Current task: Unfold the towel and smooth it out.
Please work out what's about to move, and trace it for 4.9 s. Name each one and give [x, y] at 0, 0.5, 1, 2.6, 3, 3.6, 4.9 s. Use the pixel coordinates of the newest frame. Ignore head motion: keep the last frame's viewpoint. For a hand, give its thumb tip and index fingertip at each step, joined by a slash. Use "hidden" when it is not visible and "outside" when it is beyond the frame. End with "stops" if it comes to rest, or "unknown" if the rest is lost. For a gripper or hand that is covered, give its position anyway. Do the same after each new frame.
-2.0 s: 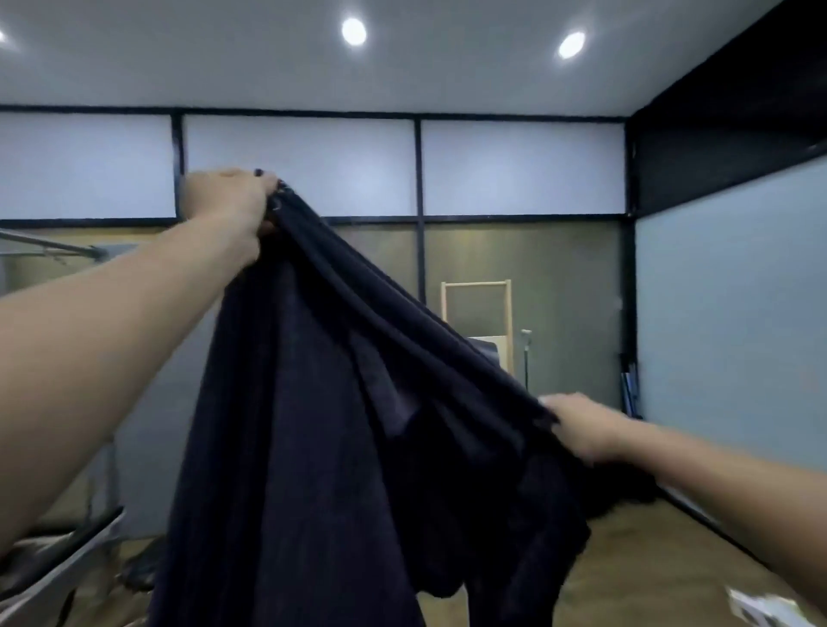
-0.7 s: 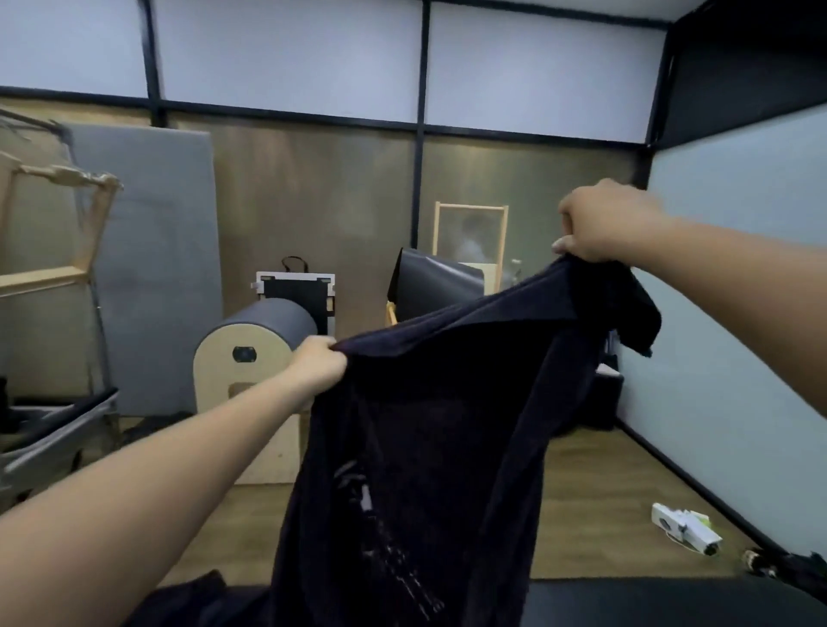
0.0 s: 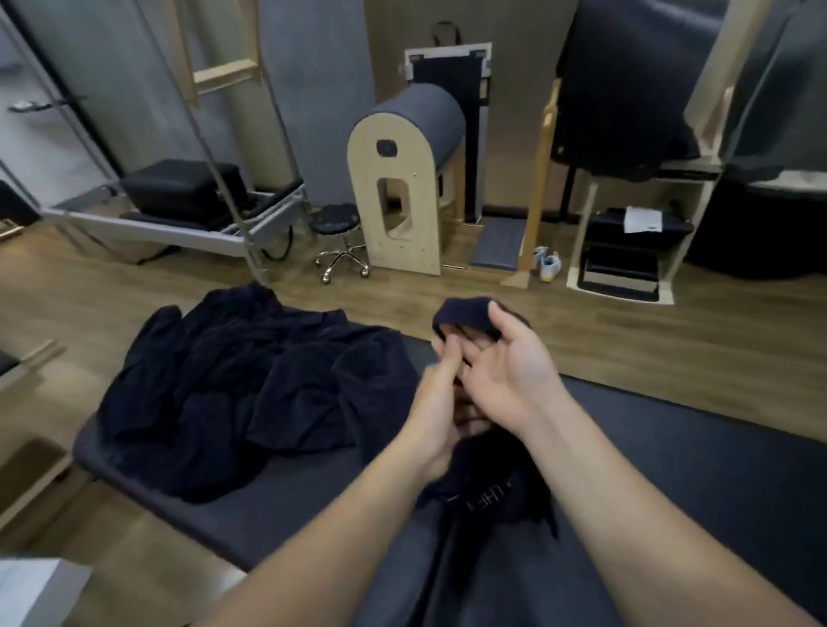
dark navy towel with white logo: [472, 452] [465, 450] [490, 297] hidden hidden [502, 454] [449, 442]
left hand: [459, 339]/[483, 354] [407, 404]/[407, 398] [466, 40]/[461, 32] unknown
right hand: [481, 310]/[454, 312] [532, 376]/[526, 372] [769, 319]/[730, 286] unknown

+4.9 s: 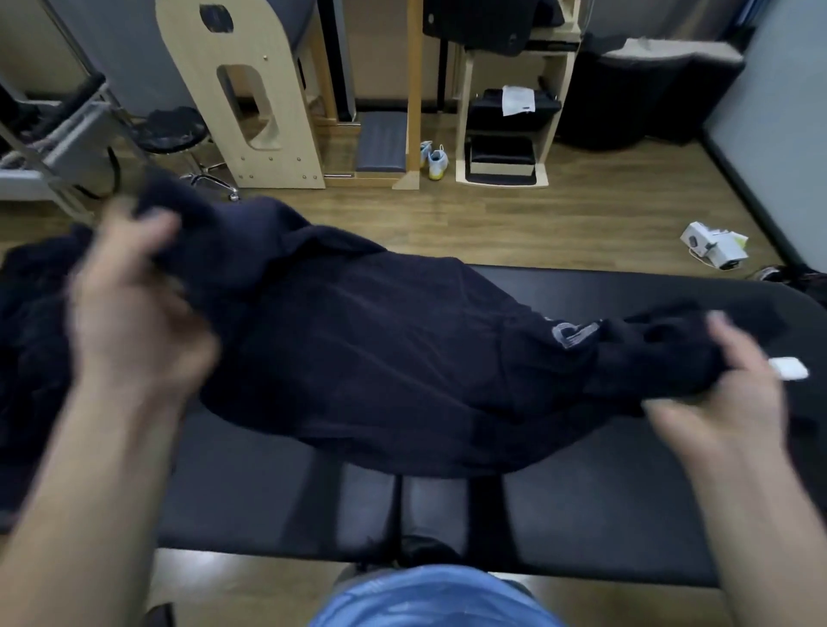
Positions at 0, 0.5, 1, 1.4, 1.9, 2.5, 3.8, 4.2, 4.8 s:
dark navy towel with white logo: [413, 356] [425, 382] [414, 363] [421, 372] [406, 391] [410, 378] stops
left hand: [303, 275]/[305, 289] [337, 557]/[317, 511] [339, 354]/[356, 377] [352, 466]/[363, 443] [161, 445]/[220, 435] [276, 464]/[301, 463] [359, 459]/[370, 449] [310, 391]/[292, 378] [324, 379]/[318, 377]
right hand: [660, 298]/[629, 281] [479, 537]/[491, 518] [470, 363]/[474, 354] [455, 422]/[450, 423] [555, 382]/[550, 375] [474, 444]/[451, 429] [509, 375]/[508, 387] [541, 398]/[531, 399] [530, 391]/[522, 388]

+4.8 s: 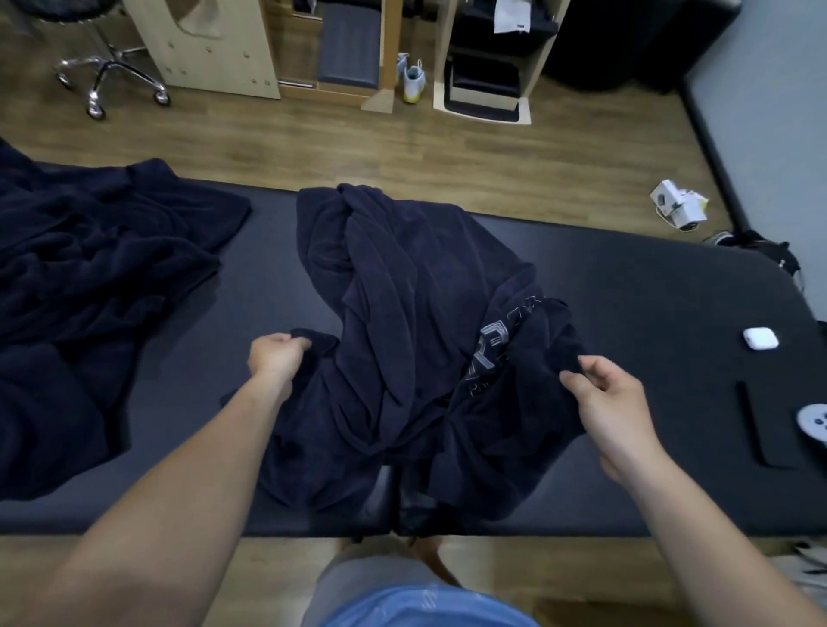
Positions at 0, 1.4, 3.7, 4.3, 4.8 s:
dark navy towel with white logo: [420, 356] [576, 388] hidden [571, 182] [659, 27]
left hand: [309, 343]/[302, 340] [625, 188]/[640, 179] unknown
right hand: [562, 373]/[556, 371] [626, 185]/[630, 152] unknown

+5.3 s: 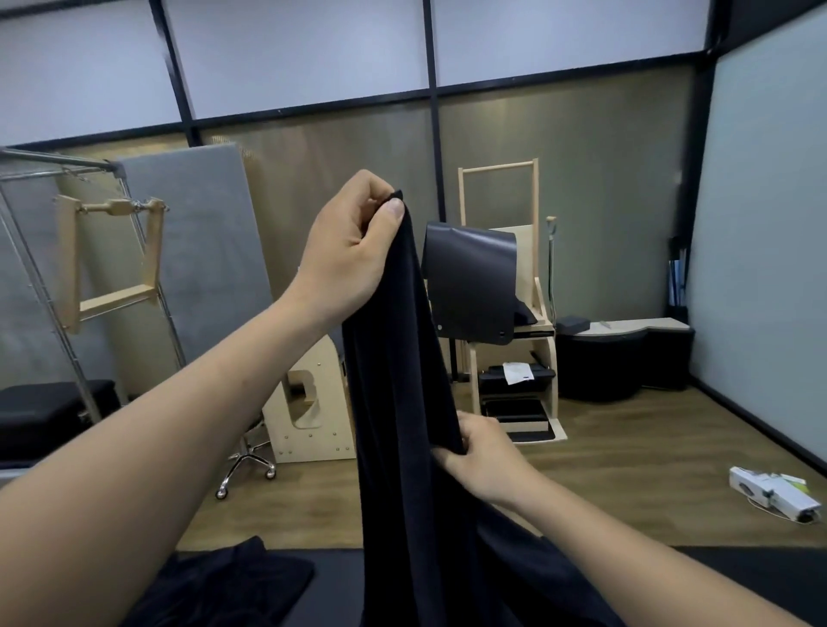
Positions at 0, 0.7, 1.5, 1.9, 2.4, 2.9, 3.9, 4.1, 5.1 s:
dark navy towel with white logo: [413, 459] [417, 468] [407, 454] [447, 442] [416, 419] [366, 398] [280, 434] [314, 422] outside
left hand: [394, 201]/[395, 218] [389, 229]/[395, 238] [275, 150]/[279, 150] [463, 318]/[454, 284] [417, 196]/[396, 202] [334, 115]/[304, 131] [143, 167]/[135, 168] [144, 191]/[137, 191] outside
right hand: [423, 448]/[413, 440] [419, 381]/[414, 366] [455, 434]/[462, 441] [434, 274]/[425, 265] [470, 364]/[470, 362] [390, 383]/[393, 370] [552, 468]/[546, 480] [598, 363]/[598, 363] [626, 601]/[662, 626]

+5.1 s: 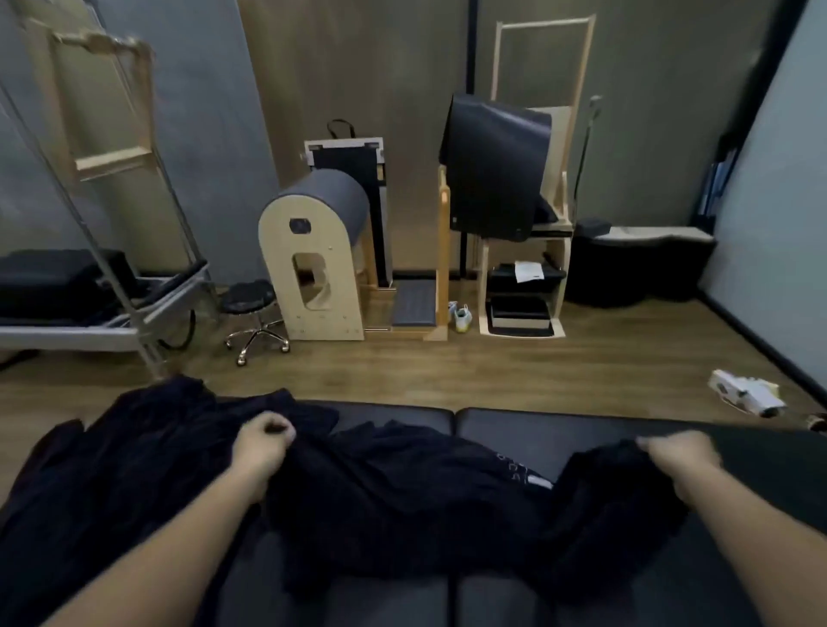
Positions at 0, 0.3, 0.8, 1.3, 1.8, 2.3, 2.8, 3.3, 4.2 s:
dark navy towel with white logo: [446, 504] [437, 516] [441, 508] [436, 524] [410, 532] [387, 553] [398, 542] [379, 553] hidden
left hand: [292, 447]/[295, 443] outside [461, 584]/[455, 570] outside outside outside [285, 618]/[327, 570] outside/[293, 615] unknown
right hand: [626, 445]/[651, 465] outside [466, 595]/[469, 572] outside [417, 626]/[383, 568] [460, 471]/[485, 486] [438, 566]/[454, 550] [417, 527]/[403, 529] unknown

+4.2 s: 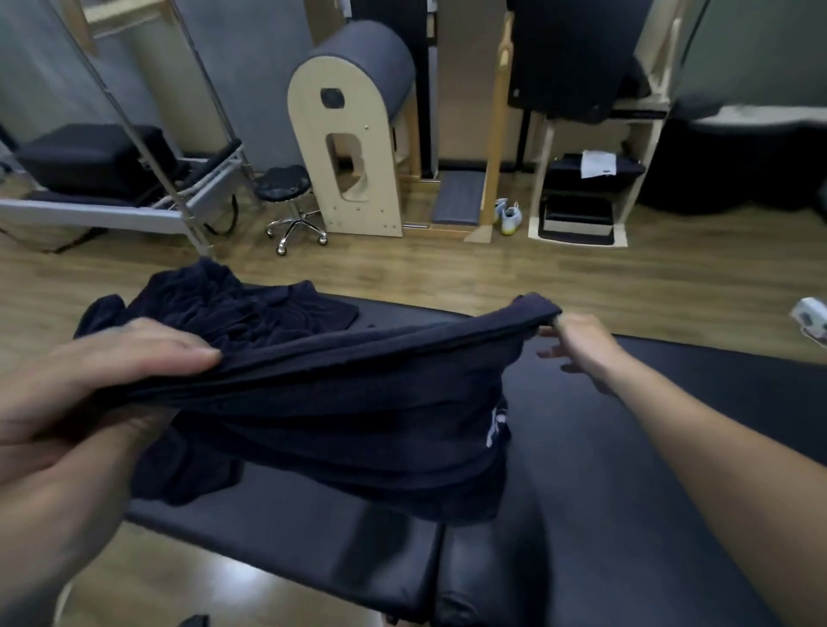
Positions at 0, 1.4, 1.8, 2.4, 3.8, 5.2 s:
dark navy towel with white logo: hidden [379, 397] [388, 325] [407, 298] outside outside

